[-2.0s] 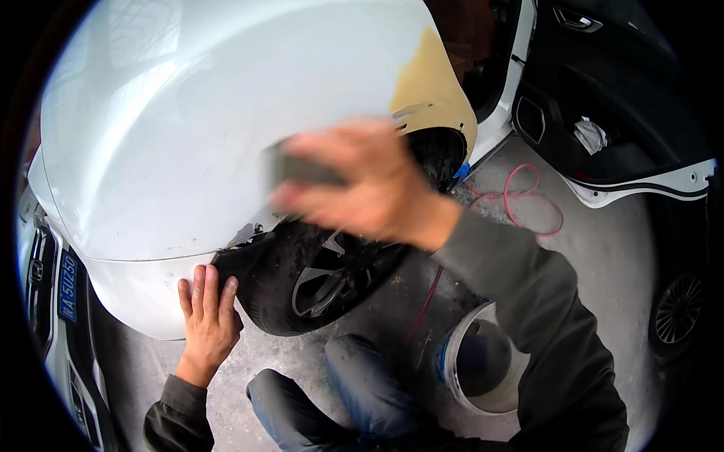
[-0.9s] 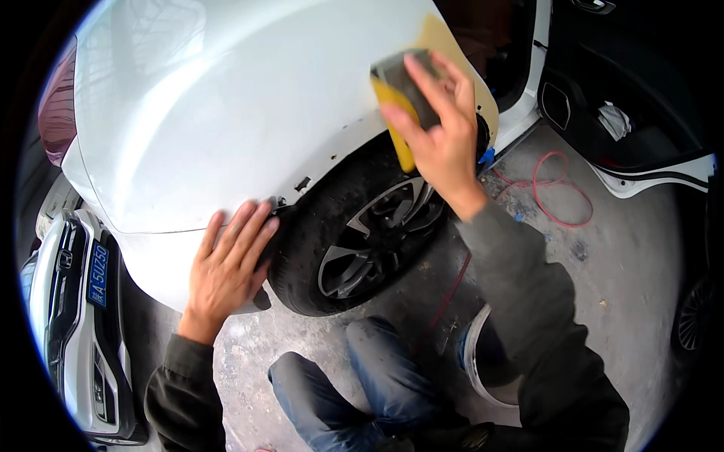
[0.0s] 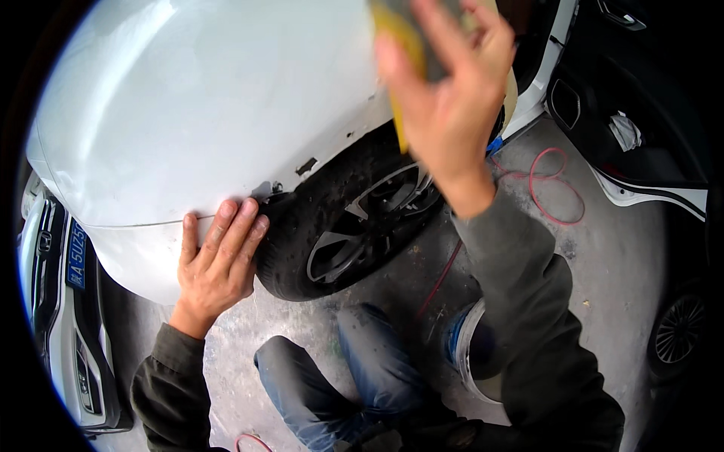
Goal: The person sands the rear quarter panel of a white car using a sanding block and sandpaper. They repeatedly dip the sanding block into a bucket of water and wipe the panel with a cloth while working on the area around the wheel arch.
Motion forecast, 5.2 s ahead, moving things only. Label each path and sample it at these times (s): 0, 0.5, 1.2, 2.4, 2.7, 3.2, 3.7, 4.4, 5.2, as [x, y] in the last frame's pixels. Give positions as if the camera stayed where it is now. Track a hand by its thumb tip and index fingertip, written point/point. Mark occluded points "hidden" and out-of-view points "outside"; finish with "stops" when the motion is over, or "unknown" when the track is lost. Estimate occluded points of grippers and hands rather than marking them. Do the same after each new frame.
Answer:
yellow sanding block with gray sandpaper: [416, 47] [390, 124] [450, 46] [470, 174] [456, 89] [341, 122] [315, 131] [532, 85] [490, 341]
left hand: [244, 250]/[266, 213] [241, 253]/[260, 217] [249, 249]/[264, 213] [360, 161]/[405, 98] [273, 228]/[313, 174] [247, 257]/[249, 230] [255, 261]/[262, 232] [243, 150]/[201, 66] [467, 81]/[492, 22]
right hand: [370, 83]/[397, 17] [365, 126]/[382, 68] [378, 78]/[401, 32] [450, 177]/[484, 139] [413, 92]/[460, 52] [319, 157]/[322, 99] [304, 159]/[288, 109] [531, 70]/[555, 42] [486, 334]/[494, 317]

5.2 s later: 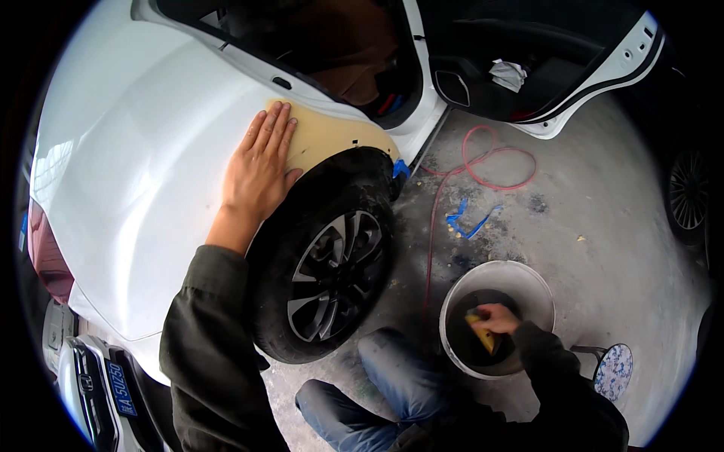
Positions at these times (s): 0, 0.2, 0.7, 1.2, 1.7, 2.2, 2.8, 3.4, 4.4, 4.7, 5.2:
yellow sanding block with gray sandpaper: [483, 330] [476, 334] [490, 304] [398, 125] [488, 329] [497, 324] [508, 318] [465, 204] [314, 157] [287, 134] [272, 125]
left hand: [300, 166]/[291, 115] [305, 164]/[302, 115] [288, 189]/[302, 161] [330, 146]/[342, 126] [349, 144]/[354, 124] [385, 151]/[384, 135] [444, 204]/[439, 196] [462, 214]/[455, 220] [339, 353]/[347, 354] [327, 348]/[326, 341] [328, 314]/[320, 312]
right hand: [473, 326]/[477, 308] [468, 341]/[468, 329] [492, 315]/[471, 304] [408, 143]/[384, 115] [476, 332]/[473, 315] [471, 327]/[478, 325] [527, 310]/[525, 315] [472, 176]/[468, 181] [310, 140]/[311, 159] [293, 127]/[289, 145] [280, 123]/[274, 142]

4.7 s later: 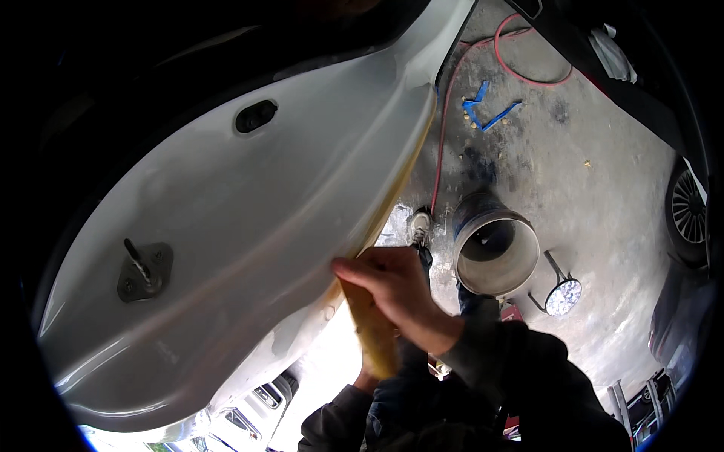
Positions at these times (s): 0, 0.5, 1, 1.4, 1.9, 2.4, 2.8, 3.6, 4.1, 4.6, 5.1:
yellow sanding block with gray sandpaper: [368, 322] [360, 344] [385, 286] [412, 216] [415, 186] [430, 138] [430, 126] [415, 193] [497, 269] [477, 260] [472, 235]
left hand: [392, 334]/[385, 317] [394, 326]/[382, 313] [389, 328]/[382, 315] [393, 330]/[387, 312] [383, 331]/[376, 315] [364, 337]/[359, 322] [360, 338]/[355, 324] [378, 326]/[377, 309] [401, 259]/[403, 218] [418, 131]/[427, 103] [456, 222]/[459, 208]
right hand: [343, 256]/[345, 273] [330, 272]/[333, 288] [371, 216]/[371, 230] [410, 156]/[409, 174] [418, 132]/[417, 147] [428, 101]/[429, 110] [428, 96]/[429, 105] [409, 138]/[412, 152] [517, 251]/[508, 254] [500, 251]/[494, 252] [489, 242]/[491, 240]

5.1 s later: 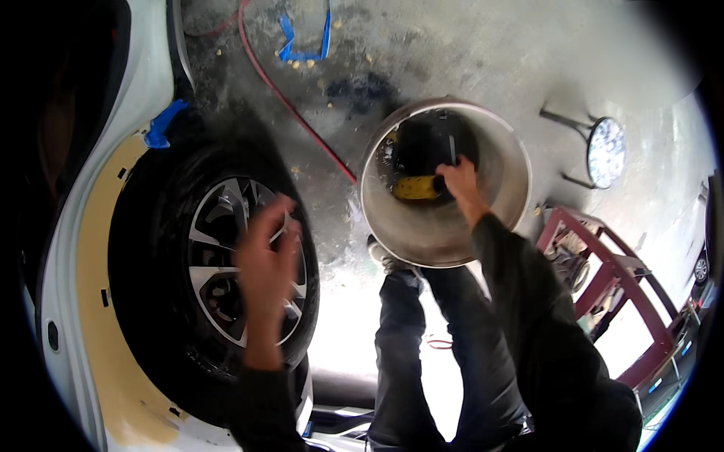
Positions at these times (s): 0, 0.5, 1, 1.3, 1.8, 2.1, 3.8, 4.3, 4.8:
dark gray sanding sponge: [441, 153] [437, 321] [317, 257] [95, 398] hidden hidden hidden hidden hidden
left hand: [293, 225]/[284, 201] [468, 305]/[463, 273] unknown
right hand: [437, 167]/[443, 161] [466, 185]/[439, 194] [374, 152]/[389, 181] [177, 274]/[197, 271] [109, 337]/[122, 335] [120, 346]/[127, 336] [124, 408]/[133, 409] [122, 394]/[140, 409] [122, 390]/[139, 400]

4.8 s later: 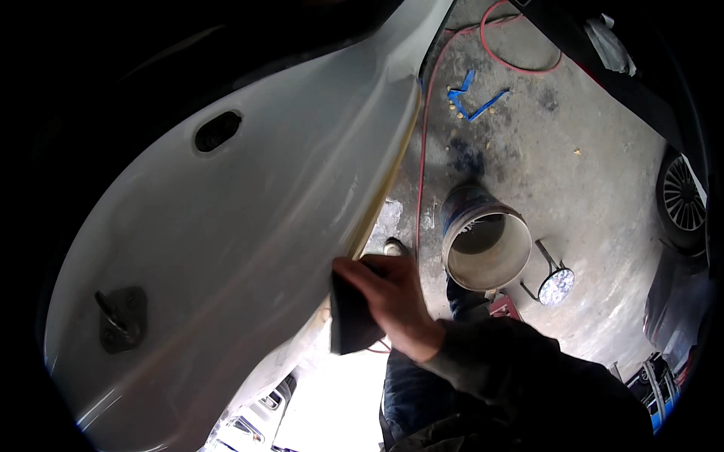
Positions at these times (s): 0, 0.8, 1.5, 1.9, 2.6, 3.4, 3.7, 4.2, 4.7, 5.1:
dark gray sanding sponge: [354, 311] [380, 239] [407, 169] [423, 117] [426, 156] [414, 102] [430, 105] [417, 88] [414, 91] [388, 165]
right hand: [342, 253]/[338, 269] [373, 192]/[374, 206] [400, 134]/[398, 146] [415, 94]/[410, 101] [426, 155]/[424, 149] [417, 107]/[410, 99] [451, 94]/[436, 91] [434, 71]/[425, 75] [420, 84]/[412, 87] [383, 170]/[403, 138]

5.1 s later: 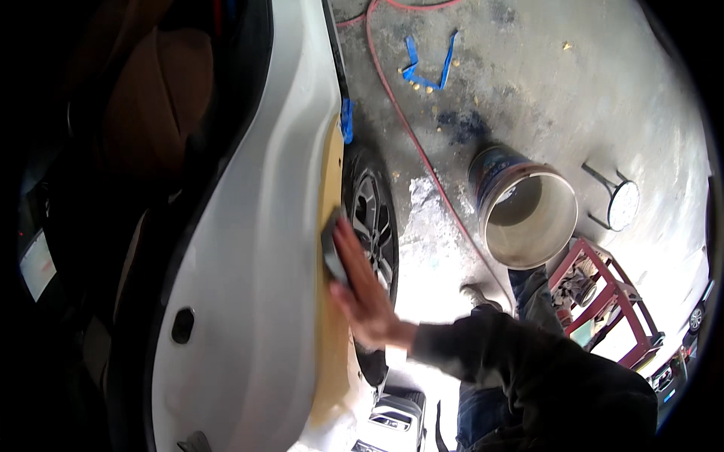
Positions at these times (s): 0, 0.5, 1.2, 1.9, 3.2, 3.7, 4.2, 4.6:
dark gray sanding sponge: [336, 249] [358, 383] [323, 413] [320, 431] [351, 436] [336, 398] [347, 411] [343, 389]
left hand: [178, 401]/[140, 379] outside outside outside outside stops
right hand: [332, 260]/[339, 205] [349, 406]/[355, 361] [317, 442]/[309, 422] [310, 443]/[305, 439] outside/[333, 437] [320, 439]/[329, 398] [331, 438]/[350, 393] [329, 417]/[357, 373]

